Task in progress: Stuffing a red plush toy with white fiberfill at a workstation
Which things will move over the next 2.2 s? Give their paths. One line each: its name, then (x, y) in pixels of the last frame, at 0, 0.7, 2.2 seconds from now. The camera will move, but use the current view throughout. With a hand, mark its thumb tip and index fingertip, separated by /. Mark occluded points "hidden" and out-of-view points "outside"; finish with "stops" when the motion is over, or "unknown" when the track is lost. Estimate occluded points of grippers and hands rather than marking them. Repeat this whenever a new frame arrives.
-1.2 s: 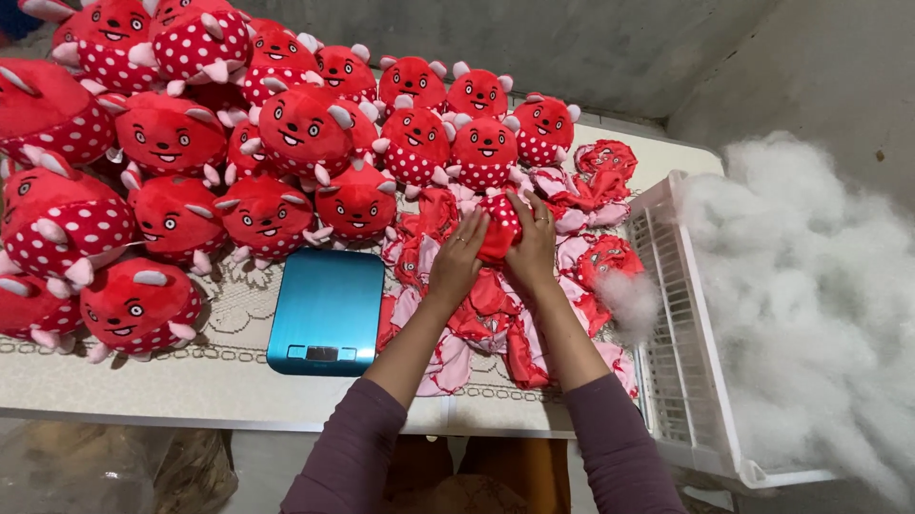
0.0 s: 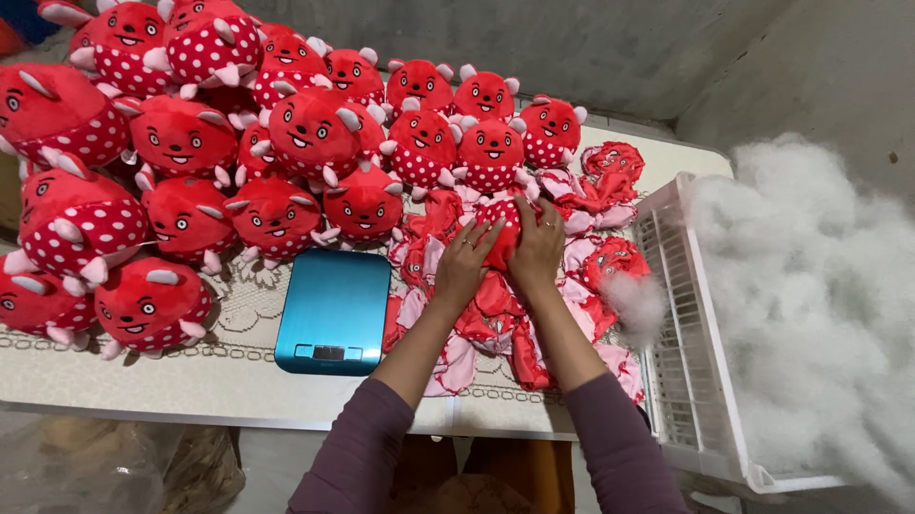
left hand: (489, 263)/(502, 222) (496, 256)/(505, 232) (482, 266)/(497, 246)
right hand: (515, 236)/(517, 198) (511, 246)/(507, 237) (514, 246)/(512, 250)

